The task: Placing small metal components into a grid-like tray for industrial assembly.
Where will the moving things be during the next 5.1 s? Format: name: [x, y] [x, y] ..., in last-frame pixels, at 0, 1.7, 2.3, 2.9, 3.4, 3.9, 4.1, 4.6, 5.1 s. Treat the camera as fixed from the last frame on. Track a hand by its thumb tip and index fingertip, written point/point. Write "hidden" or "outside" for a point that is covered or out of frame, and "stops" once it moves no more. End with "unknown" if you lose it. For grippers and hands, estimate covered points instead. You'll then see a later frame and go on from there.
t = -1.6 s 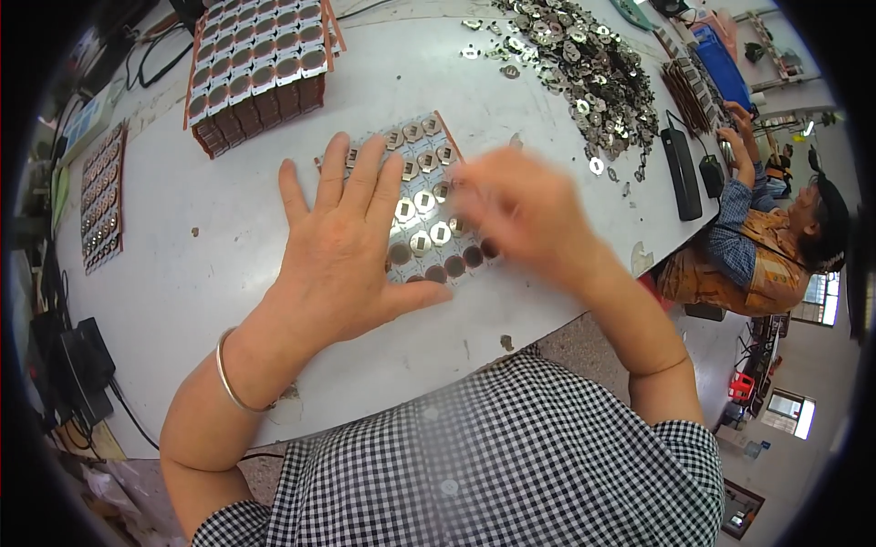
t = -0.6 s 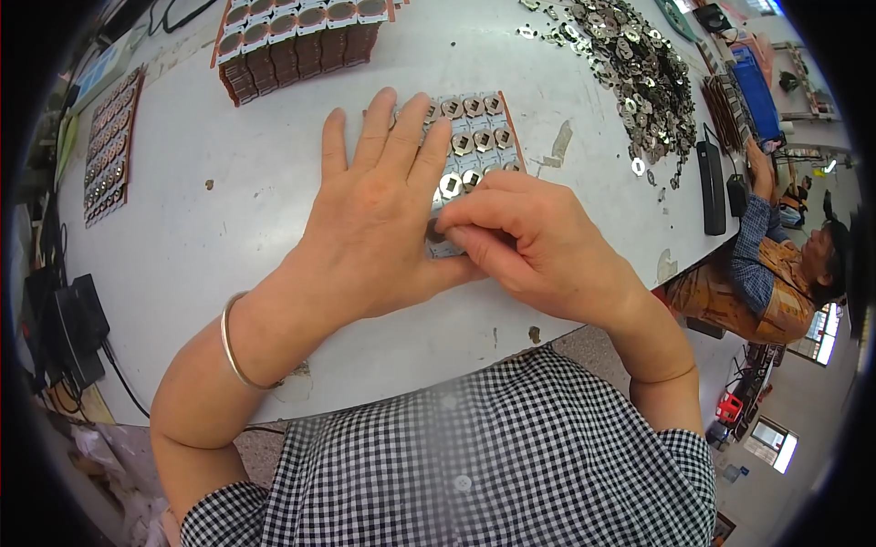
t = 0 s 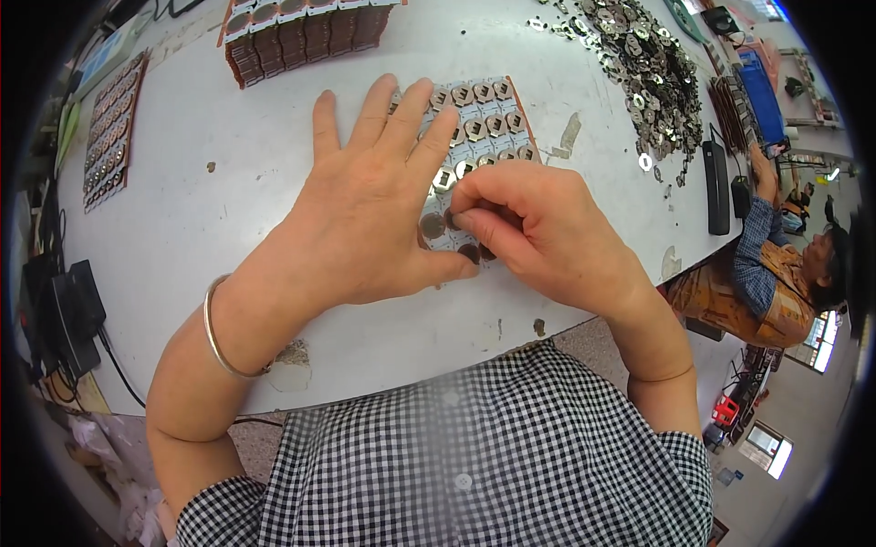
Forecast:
grid tray with orange edges: [457, 172] [457, 172] [457, 172] [457, 172] [457, 172] [457, 172] [457, 172] [477, 179] [477, 227]
small round metal component: hidden [535, 46] [504, 188] [447, 229] [443, 227] [439, 231] [439, 231] hidden hidden
handful of small metal components: hidden hidden hidden hidden hidden hidden hidden [557, 16] [537, 61]
left hand: [444, 255]/[441, 113] [457, 269]/[437, 112] [459, 265]/[447, 111] [449, 255]/[454, 119] [441, 252]/[455, 118] [426, 263]/[440, 122] [456, 265]/[459, 119] [455, 273]/[466, 158] [455, 309]/[493, 202]
right hand: [472, 212]/[462, 211] [540, 45]/[539, 40] [527, 188]/[515, 167] [464, 229]/[457, 220] [460, 237]/[450, 210] [478, 199]/[471, 168] [565, 49]/[566, 27] [516, 13]/[534, 3] [510, 37]/[513, 27]

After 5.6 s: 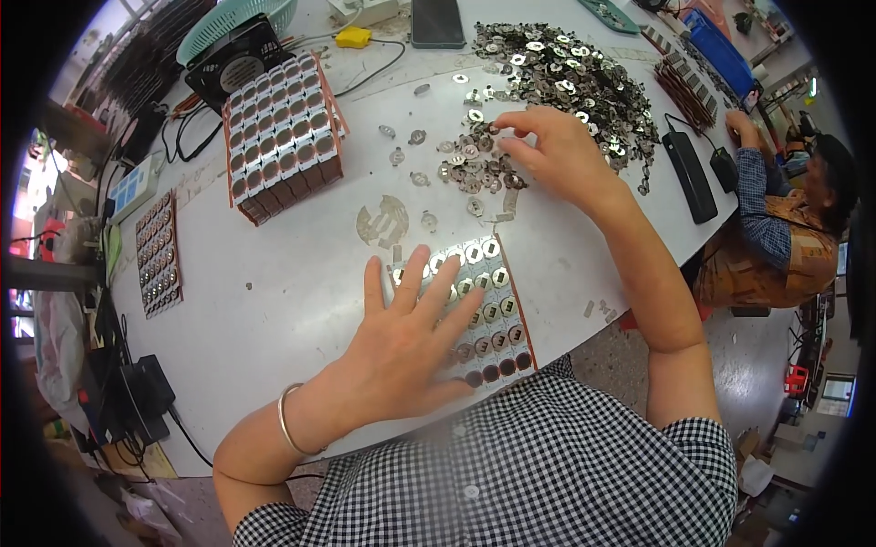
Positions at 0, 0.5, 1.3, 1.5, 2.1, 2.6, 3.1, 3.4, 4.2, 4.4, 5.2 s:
grid tray with orange edges: [456, 315] [456, 315] [442, 295] stops
small round metal component: hidden [488, 221] [509, 328] stops
small round metal component: hidden hidden [505, 195] [505, 195] [505, 195] [505, 195] [505, 195] [513, 200] [535, 195] [542, 197] [554, 266]
small round metal component: hidden hidden [534, 177] [534, 177] [534, 177] [534, 177] [546, 192] stops
left hand: [459, 386]/[474, 293] [462, 387]/[473, 287] [456, 368]/[437, 248] [456, 366]/[437, 247] [451, 360]/[438, 246] [444, 370]/[431, 253] [447, 372]/[432, 253] [447, 371]/[432, 252] [454, 372]/[433, 253] stops
right hand: [499, 144]/[497, 134] [494, 219]/[487, 197] [522, 329]/[518, 318] [525, 330]/[521, 319] [517, 338]/[517, 312] [541, 241]/[533, 217] [564, 202]/[558, 189] [521, 189]/[518, 175] [548, 181]/[539, 170] [554, 180]/[540, 174] [565, 268]/[559, 258]

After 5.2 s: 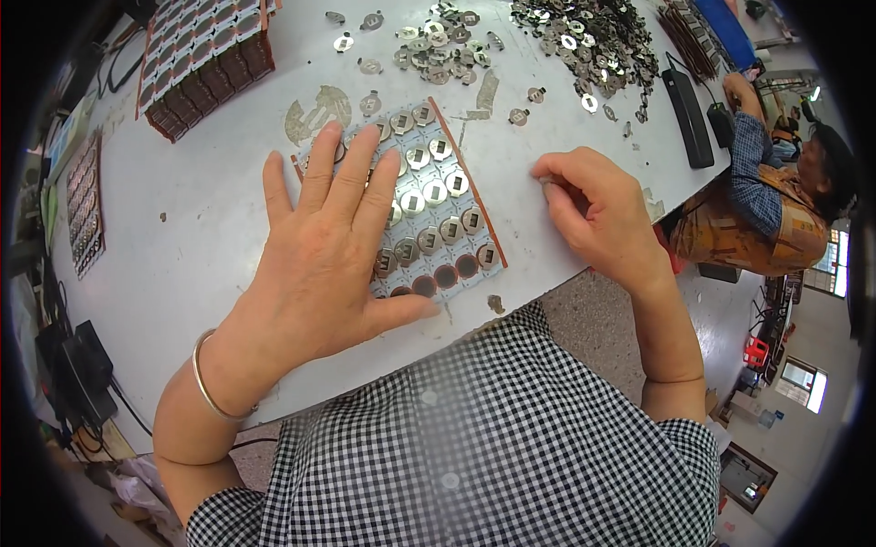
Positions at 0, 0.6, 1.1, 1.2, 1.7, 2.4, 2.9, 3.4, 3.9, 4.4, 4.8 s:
small round metal component: [545, 179] [477, 257] [465, 265] stops
small round metal component: [519, 116] [519, 116] [519, 116] [519, 116] [519, 116] [519, 116] [535, 152] [451, 270] [449, 272] [449, 272] [457, 279]
right hand: [553, 188]/[546, 175] [488, 260]/[482, 246] [481, 259]/[477, 247] [481, 259]/[478, 247] [478, 277]/[476, 247] [527, 152]/[527, 121] [541, 148]/[530, 132] [469, 267]/[454, 253] [459, 276]/[456, 260] [460, 270]/[456, 259] [466, 274]/[468, 263]

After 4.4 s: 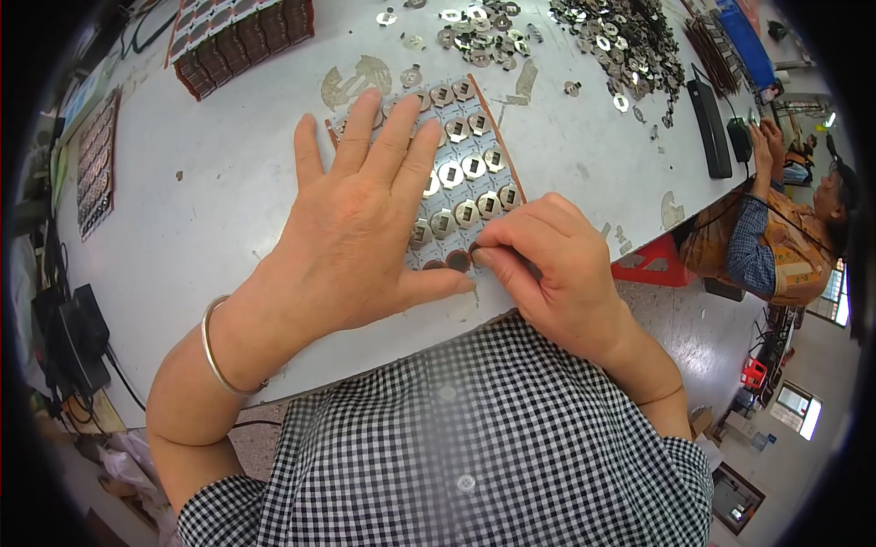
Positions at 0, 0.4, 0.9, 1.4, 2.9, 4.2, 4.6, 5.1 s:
small round metal component: [478, 254] [487, 261] [513, 246] [486, 246] [471, 255] hidden hidden hidden
small round metal component: [572, 89] [572, 89] [572, 89] [572, 89] [576, 89] [458, 252] stops
right hand: [487, 254]/[486, 242] [495, 258]/[499, 247] [519, 240]/[505, 241] [505, 244]/[496, 238] [572, 100]/[573, 77] [482, 255]/[466, 248] [474, 251]/[455, 241] [466, 259]/[459, 232]

